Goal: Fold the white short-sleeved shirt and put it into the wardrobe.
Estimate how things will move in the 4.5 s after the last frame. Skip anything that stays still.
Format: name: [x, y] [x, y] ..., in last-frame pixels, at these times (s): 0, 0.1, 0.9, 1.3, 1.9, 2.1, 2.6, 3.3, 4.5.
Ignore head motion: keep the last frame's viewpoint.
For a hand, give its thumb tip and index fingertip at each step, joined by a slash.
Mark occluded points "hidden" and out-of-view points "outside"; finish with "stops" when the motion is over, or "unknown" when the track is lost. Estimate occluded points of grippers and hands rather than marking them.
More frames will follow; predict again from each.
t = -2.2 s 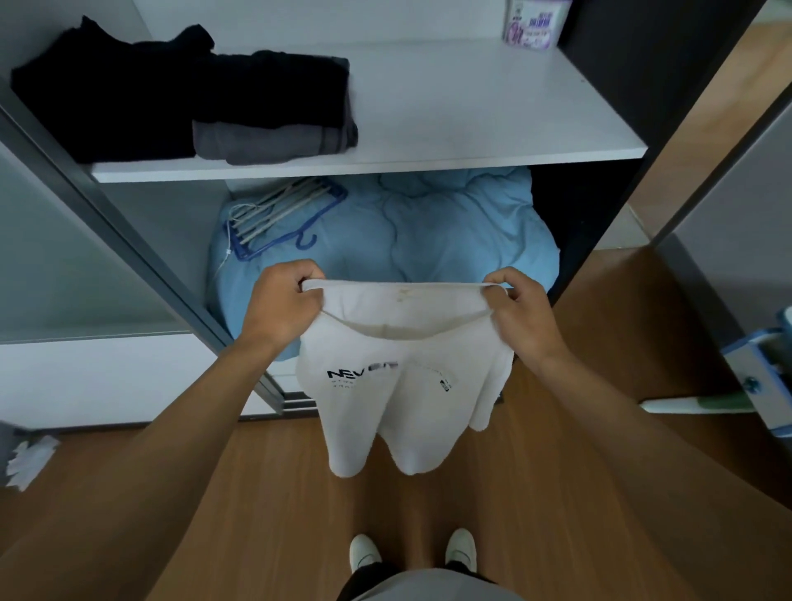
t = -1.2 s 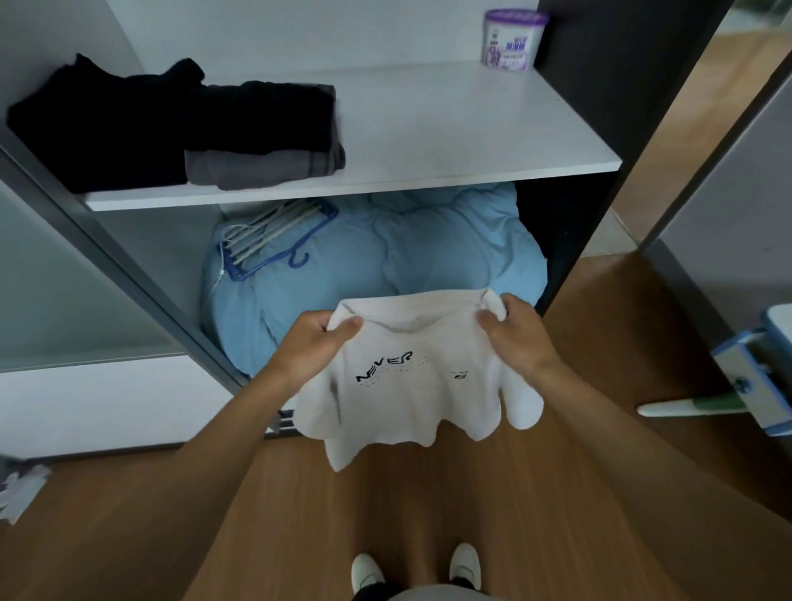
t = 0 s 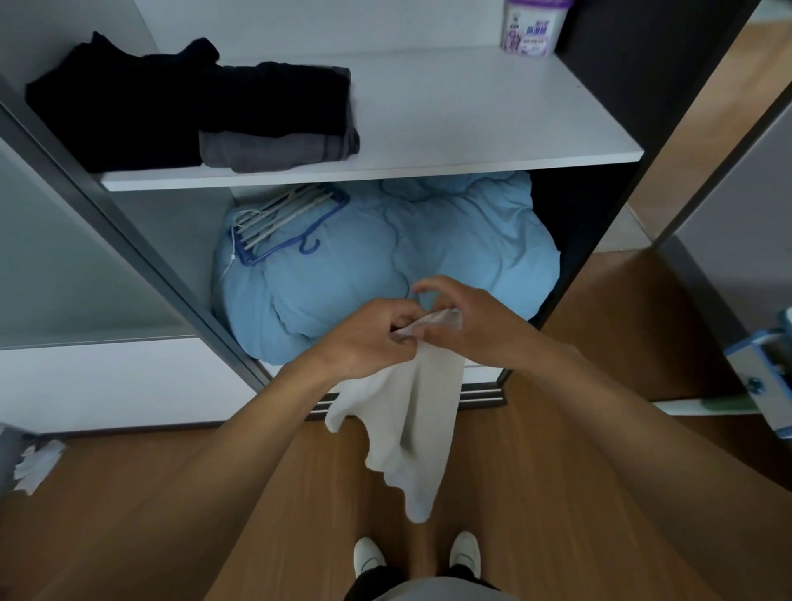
white short-sleeved shirt: [406, 403] [413, 401] [444, 387] [424, 393] [372, 381] [374, 394] [432, 425] [432, 404] [414, 402]
left hand: [413, 343]/[426, 339] [414, 336]/[424, 322] [403, 399]/[391, 368] [332, 356]/[339, 350] [304, 331]/[329, 318] [320, 340]/[340, 337] [348, 355]/[358, 354] [408, 368]/[410, 364] [371, 332]/[389, 345]
right hand: [411, 328]/[408, 301] [415, 321]/[429, 331] [400, 304]/[405, 316] [416, 325]/[416, 336] [420, 348]/[421, 363] [375, 382]/[411, 381] [418, 382]/[432, 389] [397, 348]/[393, 360] [446, 378]/[445, 370]

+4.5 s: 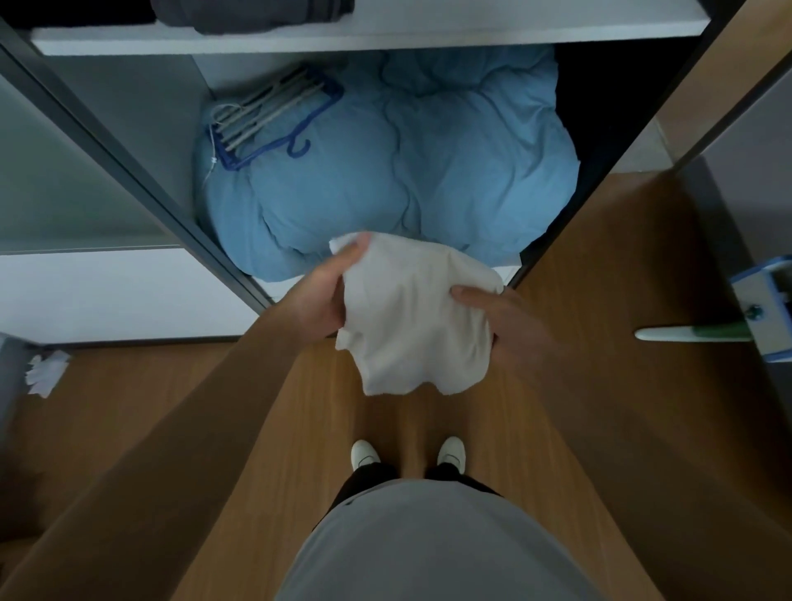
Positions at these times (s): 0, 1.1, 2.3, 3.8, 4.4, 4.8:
white short-sleeved shirt: [412, 313] [412, 317] [406, 326] [417, 309] [411, 310] [431, 308]
left hand: [366, 236]/[387, 253] [375, 280]/[380, 282] [373, 305]/[369, 279] [352, 257]/[356, 258] [355, 235]/[374, 254] [369, 273]/[374, 271]
right hand: [448, 290]/[447, 282] [443, 297]/[445, 290] [450, 309]/[441, 279] [453, 272]/[489, 274] [449, 266]/[446, 265] [490, 244]/[476, 256]

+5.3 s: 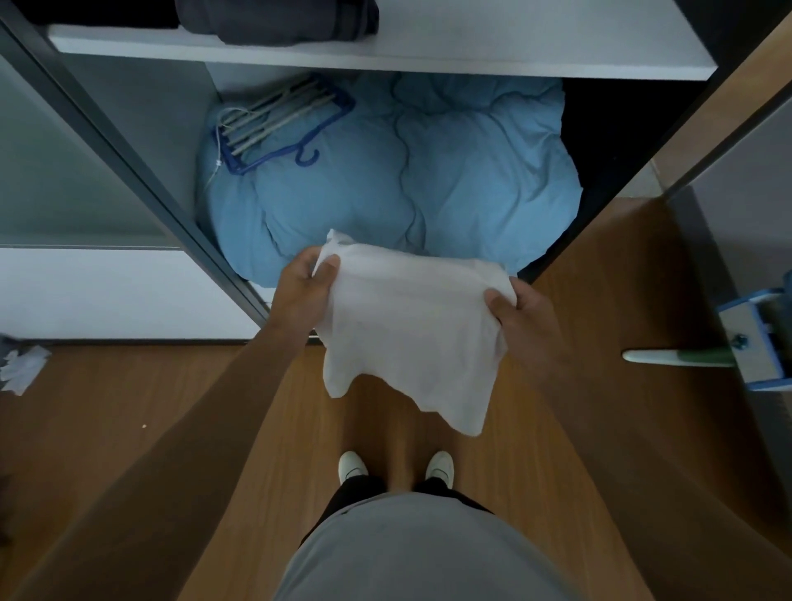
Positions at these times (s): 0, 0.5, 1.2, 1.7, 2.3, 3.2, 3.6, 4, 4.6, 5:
white short-sleeved shirt: [415, 325] [389, 321] [244, 79] outside outside outside outside outside outside outside
pile of black clothes: [105, 11] [105, 11] [105, 11] [105, 11] [105, 11] [105, 11] outside outside outside outside
stack of folded black and grey clothes: [278, 19] [278, 19] [278, 19] [278, 19] [278, 19] [278, 19] [266, 2] outside outside outside
left hand: [331, 251]/[333, 247] [343, 319]/[348, 260] [149, 89]/[129, 51] outside outside outside outside outside outside outside
right hand: [489, 289]/[482, 280] [465, 309]/[450, 282] [353, 26]/[346, 39] outside outside outside outside outside outside outside

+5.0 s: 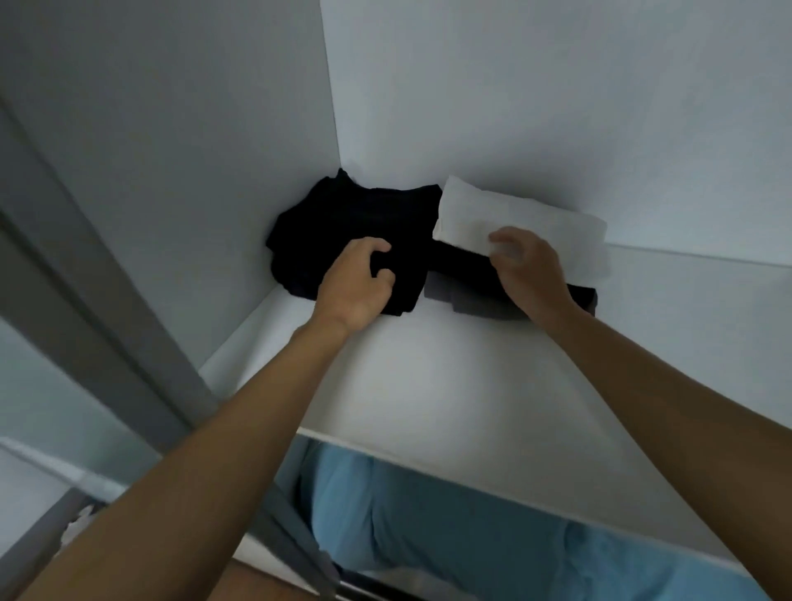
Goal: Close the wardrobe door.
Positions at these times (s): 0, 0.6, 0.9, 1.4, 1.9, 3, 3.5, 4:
sliding wardrobe door with frosted glass: hidden [145, 442] [131, 425] [158, 462] [286, 491] [737, 520] outside outside
left hand: [384, 270]/[389, 244] [95, 484]/[113, 427] [78, 456]/[126, 404] [216, 477]/[210, 434] [514, 573]/[514, 542] outside outside outside
right hand: [497, 255]/[490, 240] [140, 308]/[122, 333] [107, 274]/[79, 311] [156, 357]/[171, 376] [556, 479]/[535, 483] outside outside outside

